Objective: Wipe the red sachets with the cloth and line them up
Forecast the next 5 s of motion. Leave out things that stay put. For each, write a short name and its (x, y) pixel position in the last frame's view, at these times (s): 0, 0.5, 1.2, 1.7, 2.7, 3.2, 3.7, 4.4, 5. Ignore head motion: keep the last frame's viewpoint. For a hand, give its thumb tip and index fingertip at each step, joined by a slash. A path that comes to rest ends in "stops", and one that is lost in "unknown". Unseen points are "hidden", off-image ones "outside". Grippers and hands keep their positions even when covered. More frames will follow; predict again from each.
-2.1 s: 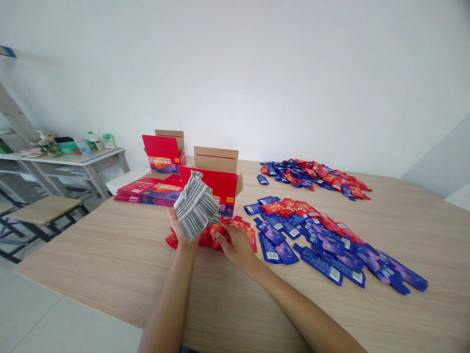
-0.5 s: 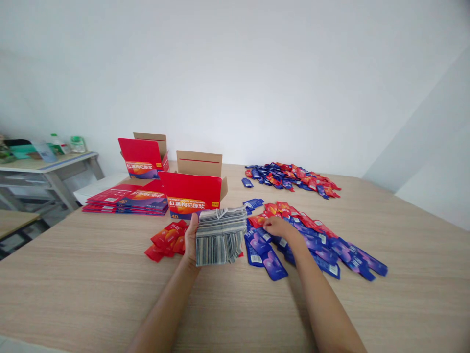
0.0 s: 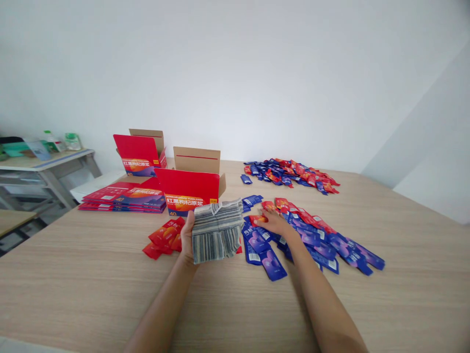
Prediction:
striped grey cloth: (217, 232) (215, 231) (227, 238) (216, 235) (201, 229) (205, 235) (199, 224) (206, 216) (210, 237)
red sachet: (258, 220) (272, 230) (260, 226) (222, 224) (208, 238) (215, 241) (209, 250) (211, 247) (222, 229)
blue sachet: (272, 264) (269, 273) (258, 283) stops
left hand: (193, 210)/(219, 207) (195, 209)/(217, 206) (213, 216)/(231, 215) (199, 211)/(220, 207) (190, 211)/(209, 207) (190, 215)/(216, 214) (184, 214)/(209, 209) (187, 215)/(211, 215) (194, 215)/(223, 209)
right hand: (255, 221)/(260, 210) (268, 235)/(269, 227) (251, 218)/(254, 213) (227, 225)/(219, 227) (202, 266)/(200, 224) (212, 271)/(205, 227) (209, 286)/(201, 239) (210, 283)/(200, 228) (217, 261)/(215, 213)

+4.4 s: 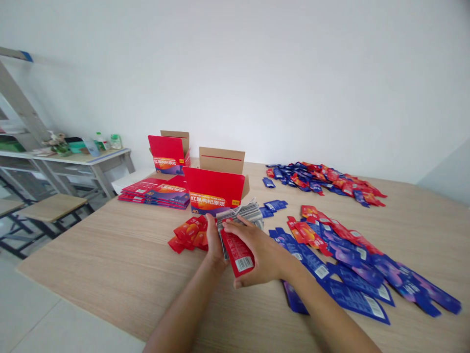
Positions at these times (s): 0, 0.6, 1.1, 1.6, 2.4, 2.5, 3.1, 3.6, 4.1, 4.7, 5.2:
striped grey cloth: (229, 216) (233, 238) (224, 229) (229, 234) (245, 255) (243, 255) (224, 225) (254, 219) (238, 215) (259, 224) (234, 241)
red sachet: (238, 249) (247, 232) (235, 231) (240, 224) (249, 215) (245, 220) (235, 219) (227, 214) (217, 222) (229, 222) (241, 219)
left hand: (210, 213)/(234, 215) (217, 214)/(246, 211) (209, 213)/(235, 204) (217, 213)/(242, 209) (226, 217)/(248, 210) (225, 216)/(247, 209) (205, 215)/(230, 208) (209, 217)/(235, 210) (198, 216)/(222, 206) (218, 219)/(243, 211) (209, 215)/(238, 206)
right hand: (234, 286)/(224, 227) (240, 264)/(238, 215) (229, 248)/(228, 224) (238, 233)/(228, 216) (248, 222)/(238, 214) (245, 225)/(235, 218) (218, 254)/(226, 224) (226, 246)/(224, 215) (222, 256)/(213, 229) (229, 242)/(227, 214) (251, 218)/(248, 206)

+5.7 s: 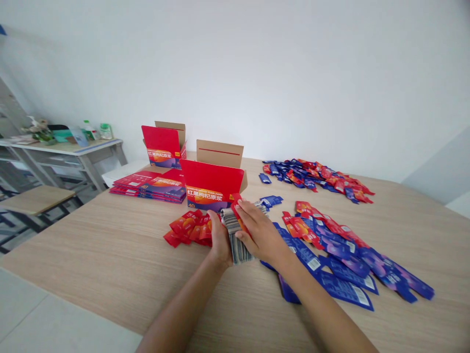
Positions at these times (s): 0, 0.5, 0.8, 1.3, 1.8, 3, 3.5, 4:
striped grey cloth: (236, 240) (222, 223) (223, 226) (225, 226) (236, 209) (250, 214) (238, 212) (233, 245)
red sachet: (240, 215) (234, 242) (235, 241) (242, 248) (235, 247) (228, 228) (223, 226) (235, 224)
left hand: (212, 209)/(242, 203) (198, 207)/(231, 200) (201, 206)/(231, 200) (201, 207)/(234, 200) (202, 205)/(231, 202) (205, 211)/(232, 202) (201, 210)/(229, 204) (213, 208)/(241, 203)
right hand: (235, 231)/(234, 207) (228, 263)/(223, 230) (228, 268)/(226, 228) (238, 267)/(228, 237) (222, 274)/(220, 230) (227, 251)/(226, 212) (227, 246)/(218, 218) (233, 235)/(226, 213)

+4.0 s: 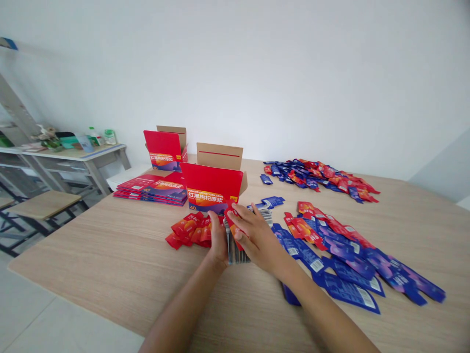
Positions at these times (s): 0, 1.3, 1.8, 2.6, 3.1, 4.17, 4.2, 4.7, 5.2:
striped grey cloth: (233, 246) (238, 242) (228, 229) (251, 246) (237, 242) (216, 213) (216, 213) (238, 227) (244, 232)
red sachet: (234, 226) (244, 232) (239, 238) (260, 217) (249, 228) (246, 241) (247, 241) (258, 246) hidden
left hand: (213, 210)/(240, 204) (217, 214)/(249, 209) (207, 209)/(240, 204) (232, 215)/(266, 217) (214, 210)/(246, 208) (182, 203)/(207, 191) (183, 203)/(208, 191) (218, 206)/(241, 206) (224, 208)/(246, 210)
right hand: (232, 236)/(225, 215) (244, 219)/(235, 218) (238, 226)/(231, 231) (261, 206)/(255, 204) (245, 216)/(238, 217) (236, 221)/(229, 218) (236, 222)/(228, 219) (293, 219)/(293, 216) (299, 217)/(298, 217)

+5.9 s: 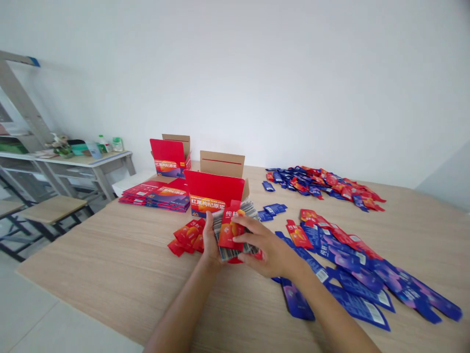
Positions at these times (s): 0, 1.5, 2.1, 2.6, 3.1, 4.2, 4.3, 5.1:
striped grey cloth: (230, 250) (232, 217) (232, 244) (246, 256) (242, 252) (231, 247) (230, 245) (252, 227)
red sachet: (231, 228) (234, 253) (239, 244) (249, 224) (247, 227) (230, 223) (228, 221) (222, 221)
left hand: (211, 211)/(234, 212) (215, 212)/(238, 213) (225, 215)/(243, 210) (230, 218)/(253, 218) (227, 217)/(248, 215) (214, 216)/(238, 211) (211, 216)/(237, 211) (212, 221)/(229, 217)
right hand: (241, 248)/(232, 240) (226, 289)/(222, 227) (236, 234)/(228, 218) (247, 222)/(241, 212) (246, 223)/(237, 216) (225, 243)/(228, 220) (226, 242)/(226, 219) (226, 246)/(223, 221)

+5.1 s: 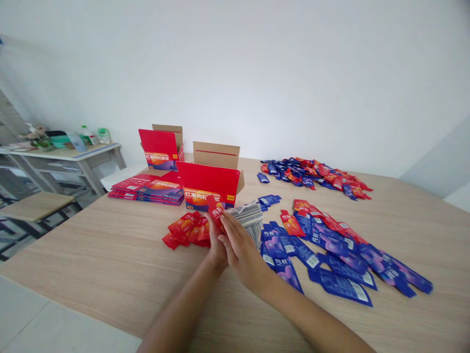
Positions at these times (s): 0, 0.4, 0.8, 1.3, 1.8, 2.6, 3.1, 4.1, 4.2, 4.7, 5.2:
striped grey cloth: (248, 219) (225, 231) (223, 242) (218, 228) (221, 224) (230, 234) (228, 235) (223, 234) (223, 234) (230, 240) (242, 246)
red sachet: (217, 214) (231, 216) (227, 225) (227, 226) (231, 237) (244, 240) (240, 238) (236, 238) (236, 237) (239, 226) (248, 216)
left hand: (207, 214)/(225, 210) (197, 209)/(226, 201) (199, 209)/(223, 197) (203, 206)/(227, 200) (206, 208)/(231, 202) (204, 209)/(238, 204) (210, 209)/(241, 205) (208, 206)/(236, 202) (206, 205)/(233, 200) (215, 208)/(242, 206) (227, 212)/(254, 211)
right hand: (222, 239)/(219, 213) (239, 223)/(228, 207) (237, 232)/(222, 214) (221, 245)/(222, 216) (217, 275)/(223, 217) (235, 261)/(227, 223) (232, 259)/(224, 218) (229, 270)/(222, 220) (226, 261)/(221, 221) (238, 223)/(226, 213) (247, 213)/(237, 206)

